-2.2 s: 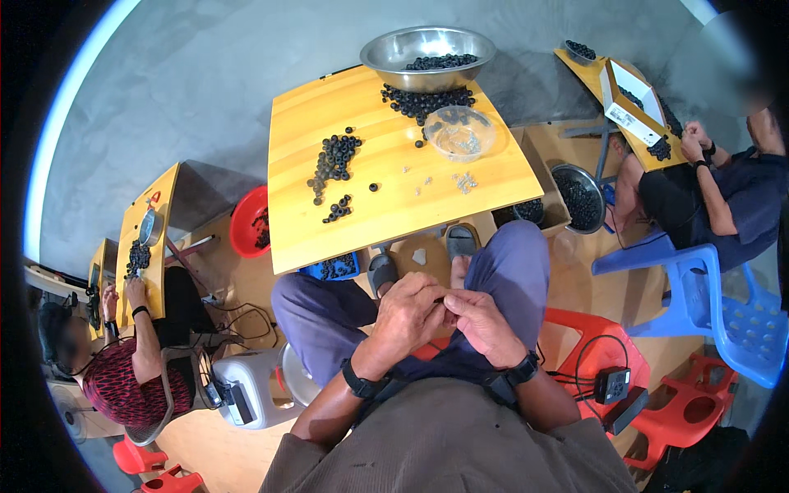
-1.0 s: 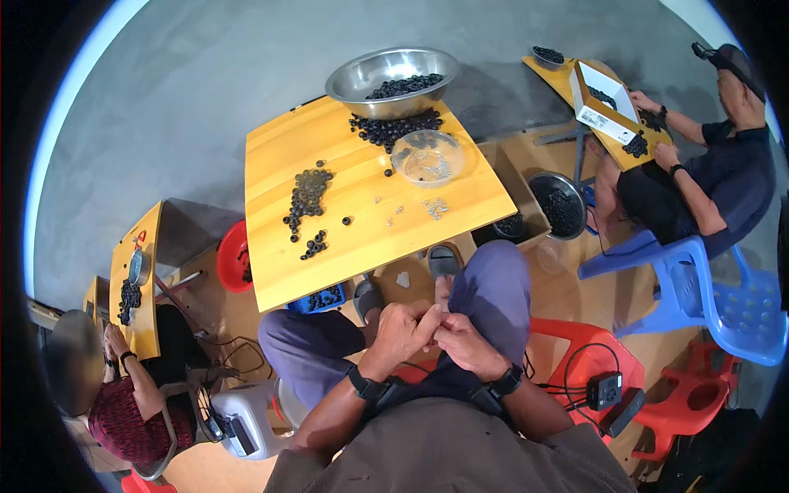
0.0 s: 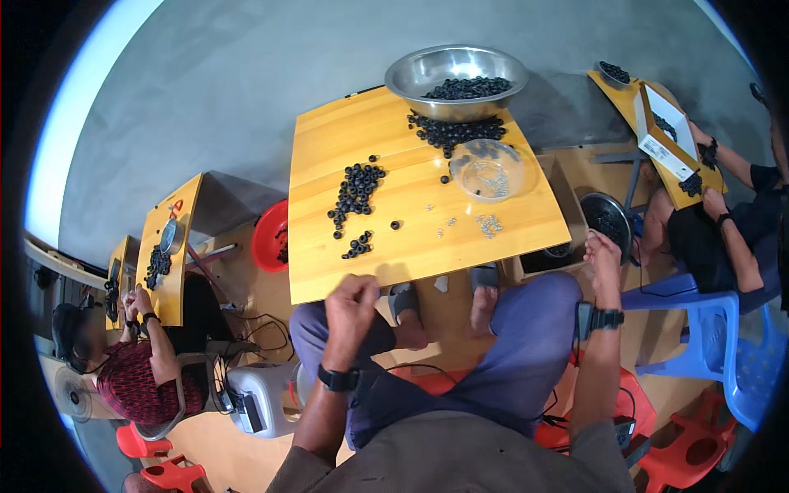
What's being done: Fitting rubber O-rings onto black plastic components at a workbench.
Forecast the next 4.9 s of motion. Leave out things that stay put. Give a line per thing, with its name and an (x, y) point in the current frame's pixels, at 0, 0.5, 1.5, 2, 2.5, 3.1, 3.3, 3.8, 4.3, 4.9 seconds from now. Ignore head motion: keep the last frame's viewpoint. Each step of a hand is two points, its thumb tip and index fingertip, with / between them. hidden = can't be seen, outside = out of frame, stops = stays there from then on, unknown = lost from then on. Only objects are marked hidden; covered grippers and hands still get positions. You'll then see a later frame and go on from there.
black plastic cap: hidden hidden hidden (348, 249) (351, 267) (437, 322) (447, 327) (459, 323) (498, 311) (533, 300)
left hand: (371, 287)/(370, 284) (356, 263)/(347, 251) (354, 258)/(345, 242) (354, 254)/(347, 245) (363, 269)/(358, 260) (438, 334)/(438, 317) (446, 338)/(449, 321) (455, 335)/(460, 318) (470, 320)/(468, 308) (442, 234)/(438, 231)
right hand: (587, 236)/(583, 235) (568, 265)/(544, 255) unknown

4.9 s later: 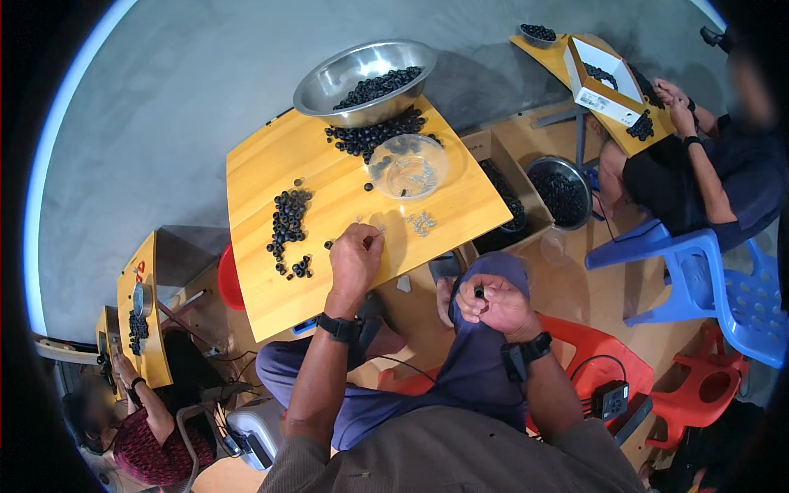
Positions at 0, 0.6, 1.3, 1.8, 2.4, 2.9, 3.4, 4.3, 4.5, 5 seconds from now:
black plastic cap: (480, 292) (482, 292) (480, 291) (481, 292) (467, 291) (444, 290) (445, 291) (443, 297) (443, 299) (411, 335)
black plastic ring insert: hidden hidden hidden hidden hidden hidden hidden (292, 275) (292, 276) (378, 342)
small translucent O-ring: hidden hidden hidden hidden hidden (439, 288) (442, 290) hidden hidden (412, 336)
left hand: (379, 242)/(375, 239) (390, 227)/(386, 222) (381, 226)/(378, 220) (352, 226)/(351, 220) (363, 248)/(361, 246) (437, 292)/(434, 291) (440, 295)/(440, 292) (289, 288)/(283, 278) (293, 286)/(289, 277) (374, 350)/(373, 340)
right hand: (489, 292)/(474, 301) (492, 292)/(476, 300) (490, 291)/(473, 302) (491, 291)/(477, 303) (476, 293)/(457, 292) (453, 289)/(435, 289) (452, 289)/(432, 287) (454, 296)/(440, 305) (455, 298)/(440, 306) (421, 334)/(404, 337)

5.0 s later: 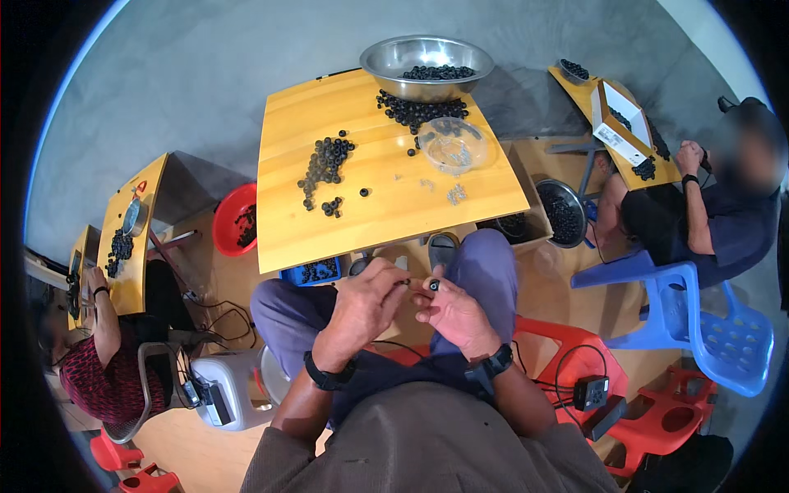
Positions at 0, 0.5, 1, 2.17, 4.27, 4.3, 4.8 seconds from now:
black plastic cap: (434, 285) (428, 315) (429, 322) (427, 327) hidden hidden hidden
black plastic ring insert: (406, 282) (411, 319) (411, 322) (419, 328) hidden hidden hidden
small translucent O-ring: (434, 286) (428, 315) (429, 322) hidden hidden hidden hidden
left hand: (399, 290)/(401, 280) (412, 330)/(413, 319) (408, 330)/(411, 321) (416, 338)/(419, 328) (456, 291)/(448, 294) (458, 287)/(448, 293) (469, 287)/(458, 298)
right hand: (443, 285)/(426, 286) (439, 314)/(420, 317) (439, 322)/(418, 324) (436, 325)/(415, 328) (457, 294)/(452, 308) (455, 295)/(450, 309) (460, 295)/(455, 305)

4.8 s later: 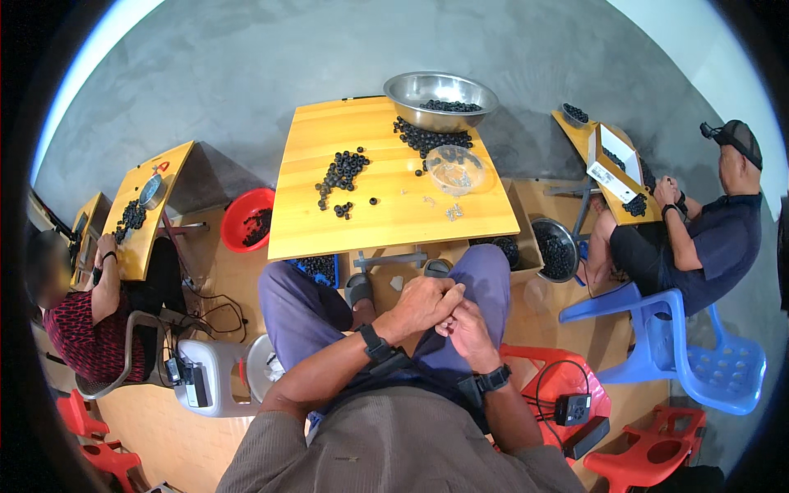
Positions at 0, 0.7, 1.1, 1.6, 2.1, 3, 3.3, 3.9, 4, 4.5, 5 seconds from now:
black plastic cap: hidden hidden hidden hidden hidden hidden hidden (335, 222) (333, 225) (362, 250) (393, 279)
left hand: (457, 289)/(447, 302) (449, 291)/(441, 302) (447, 295)/(436, 306) (441, 295)/(433, 306) (444, 295)/(436, 305) (398, 294)/(398, 299) (336, 238)/(334, 236) (334, 227)/(332, 221) (332, 230)/(329, 223) (361, 260)/(356, 251) (393, 287)/(393, 275)
right hand: (449, 300)/(443, 308) (436, 305)/(433, 317) (434, 306)/(433, 319) (426, 313)/(425, 320) (429, 308)/(425, 317) (541, 228)/(537, 236) (531, 237)/(521, 236) (509, 245)/(501, 251) (506, 247)/(498, 252) (407, 277)/(400, 270) (401, 278)/(386, 280)

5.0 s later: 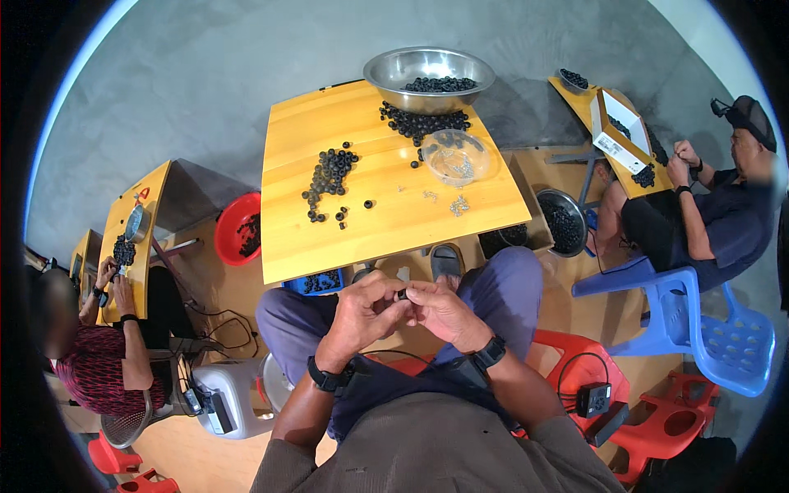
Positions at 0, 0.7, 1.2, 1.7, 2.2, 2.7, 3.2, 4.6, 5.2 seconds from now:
black plastic cap: (402, 295) (482, 257) (518, 249) (523, 254) (517, 250) (480, 262) (452, 288) (466, 299) (524, 280)
black plastic ring insert: hidden hidden hidden hidden hidden hidden hidden (356, 228) (341, 220)
small translucent O-ring: hidden hidden hidden hidden (429, 198) (440, 238) (454, 288) hidden hidden
left hand: (403, 304)/(401, 291) (339, 236)/(329, 232) (352, 229)/(344, 222) (429, 212)/(424, 204) (426, 208)/(424, 207) (474, 265)/(474, 260) (449, 298)/(446, 292) (451, 312)/(452, 293) (343, 228)/(336, 228)
right hand: (410, 291)/(394, 295) (490, 256)/(478, 262) (525, 252)/(510, 254) (532, 253)/(516, 261) (529, 251)/(514, 263) (485, 262)/(476, 267) (457, 288)/(446, 292) (476, 299)/(463, 303) (530, 283)/(518, 286)

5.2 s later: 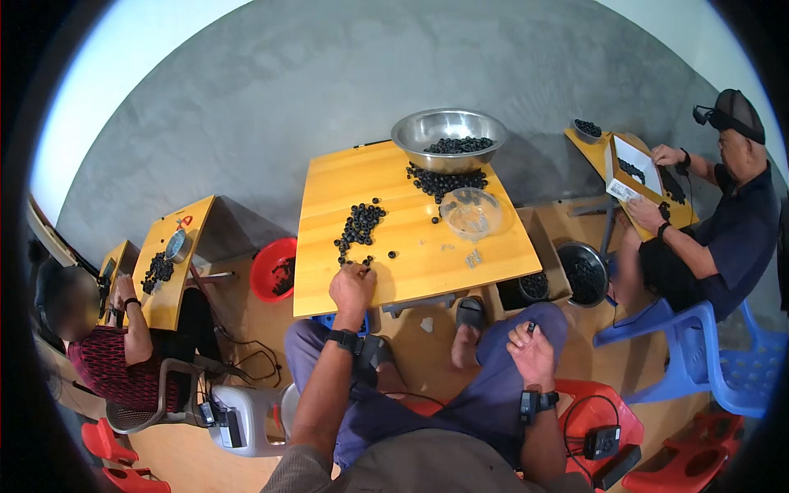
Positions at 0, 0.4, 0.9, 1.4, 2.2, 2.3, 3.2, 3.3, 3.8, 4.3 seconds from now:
black plastic cap: (531, 327) (509, 335) (486, 350) (487, 355) (484, 353) (482, 353) (474, 357) (474, 357) stops
black plastic ring insert: (366, 267) (389, 286) (429, 316) (485, 358) (484, 355) (482, 355) (482, 354) (483, 355) (485, 357) (477, 359)
left hand: (369, 276)/(362, 275) (435, 327)/(434, 319) (474, 358)/(483, 348) (476, 364)/(480, 352) (468, 359)/(474, 350) (466, 360)/(472, 350) (463, 357)/(470, 350) (465, 358)/(472, 350) (464, 360)/(469, 354) (461, 364)/(463, 355)
right hand: (538, 329)/(526, 333) (517, 340)/(504, 343) (493, 353)/(481, 342) (493, 356)/(485, 352) (493, 354)/(477, 351) (492, 355)/(476, 351) (484, 358)/(464, 357) (485, 359)/(464, 356) (477, 361)/(459, 354) (471, 358)/(457, 357)

